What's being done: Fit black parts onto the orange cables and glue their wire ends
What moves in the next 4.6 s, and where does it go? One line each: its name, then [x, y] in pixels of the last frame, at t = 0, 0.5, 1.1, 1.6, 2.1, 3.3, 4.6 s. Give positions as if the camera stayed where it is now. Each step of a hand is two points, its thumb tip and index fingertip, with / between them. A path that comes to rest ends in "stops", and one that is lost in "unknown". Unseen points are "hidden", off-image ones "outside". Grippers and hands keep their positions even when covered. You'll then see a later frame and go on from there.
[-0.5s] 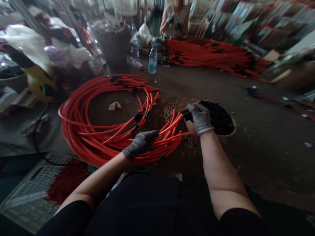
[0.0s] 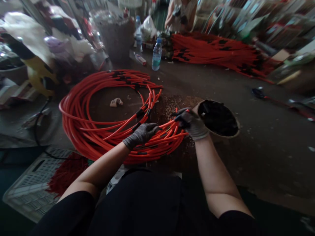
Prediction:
bunch of black sleeves: [181, 121] [173, 124] [185, 124] [191, 127] [169, 130] hidden [215, 124]
orange cable: [162, 126] [154, 128] hidden hidden hidden hidden hidden
orange cable: hidden hidden [161, 128] [166, 135] [160, 124] hidden hidden
left hand: [159, 126]/[157, 132] [148, 129]/[146, 128] [156, 133]/[156, 130] [161, 139]/[162, 135] [160, 121]/[162, 122] [179, 123]/[179, 116] [184, 133]/[186, 133]
right hand: [177, 116]/[176, 115] [170, 110]/[173, 114] [185, 107]/[185, 116] [188, 115]/[187, 120] [158, 117]/[161, 119] unknown

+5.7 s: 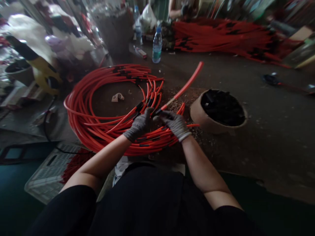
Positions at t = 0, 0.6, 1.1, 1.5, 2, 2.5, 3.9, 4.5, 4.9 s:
bunch of black sleeves: hidden [204, 109] [220, 114] [216, 113] [212, 111] [210, 110] [170, 116] [205, 122] [225, 120]
orange cable: hidden [173, 116] [186, 122] [164, 119] hidden hidden hidden hidden hidden
orange cable: hidden hidden hidden hidden hidden hidden hidden [162, 132] [188, 122]
left hand: [153, 118]/[151, 109] [173, 122]/[171, 121] [182, 125]/[183, 127] [156, 120]/[159, 119] [164, 136]/[163, 132] unknown
right hand: [162, 117]/[165, 113] [198, 107]/[204, 102] [207, 107]/[215, 107] [156, 123]/[157, 118] [197, 112]/[202, 107] [201, 115]/[205, 110] [172, 98]/[167, 105] [201, 116]/[207, 112] [232, 111]/[234, 112]

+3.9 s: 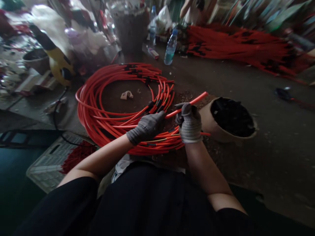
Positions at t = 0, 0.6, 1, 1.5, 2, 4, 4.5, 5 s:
bunch of black sleeves: [180, 120] [214, 131] [235, 131] [196, 122] hidden [200, 125] [205, 118] [206, 123]
orange cable: hidden [168, 135] [197, 128] [168, 128] hidden hidden hidden hidden
orange cable: hidden hidden hidden hidden hidden [186, 120] [159, 117] hidden
left hand: [162, 123]/[160, 118] [165, 140]/[161, 138] [188, 133]/[194, 127] [162, 132]/[162, 133] [163, 126]/[160, 120] [184, 131]/[179, 119] [155, 122]/[151, 116] [162, 127]/[162, 130]
right hand: [185, 103]/[178, 109] [211, 124]/[217, 121] [244, 123]/[245, 124] [186, 119]/[188, 116] [215, 104]/[226, 96] [191, 116]/[188, 114] [208, 102]/[209, 109] [213, 111]/[213, 115]

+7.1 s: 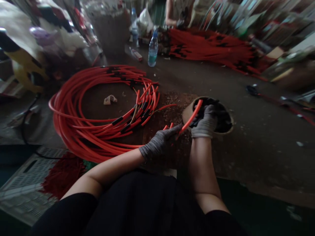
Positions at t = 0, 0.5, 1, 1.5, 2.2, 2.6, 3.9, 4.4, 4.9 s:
bunch of black sleeves: hidden [214, 120] [184, 132] [187, 125] [186, 127] [187, 125] [185, 124] [201, 124] [208, 129]
orange cable: [183, 130] [187, 138] [164, 132] hidden hidden hidden hidden hidden hidden
left hand: [176, 135]/[182, 128] [177, 142]/[184, 136] [157, 137]/[153, 141] [145, 133]/[142, 129] [151, 140]/[155, 132] [151, 140]/[154, 133] [140, 158]/[140, 149] unknown

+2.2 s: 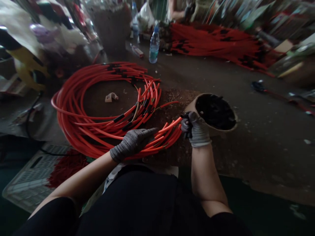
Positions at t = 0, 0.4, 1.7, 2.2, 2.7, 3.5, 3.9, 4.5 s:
bunch of black sleeves: [188, 125] [189, 122] [187, 121] [204, 121] [211, 127] [193, 126] [187, 126] [214, 124]
orange cable: hidden hidden hidden hidden [185, 139] [160, 118] hidden hidden
left hand: [153, 138]/[157, 129] [152, 137]/[156, 130] [142, 155]/[142, 147] unknown
right hand: [194, 113]/[188, 117] [186, 109]/[188, 114] [185, 113]/[191, 112] [209, 118]/[216, 114] [220, 118]/[219, 112] [148, 119]/[156, 119] [188, 122]/[195, 113] [219, 114]/[222, 110]

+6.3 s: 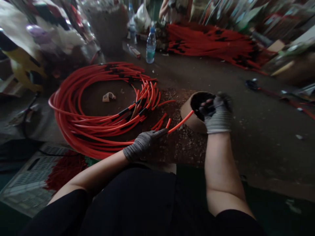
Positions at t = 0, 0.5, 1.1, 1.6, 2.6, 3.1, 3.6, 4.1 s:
bunch of black sleeves: [208, 109] [187, 118] [182, 119] [179, 120] [166, 122] [172, 117] [177, 114] [182, 119]
orange cable: [170, 131] [164, 123] [146, 117] hidden hidden hidden hidden hidden
orange cable: hidden hidden hidden hidden [159, 125] [162, 120] [133, 121] hidden
left hand: [158, 140]/[165, 130] [155, 130]/[159, 125] [136, 121]/[132, 116] [134, 143]/[133, 140] [153, 128]/[152, 121] unknown
right hand: [213, 96]/[218, 96] [187, 104]/[190, 107] [145, 114]/[151, 114] [177, 110]/[182, 110] [168, 117]/[166, 116] [159, 115]/[157, 113] [178, 101]/[181, 106] [181, 113]/[185, 112]

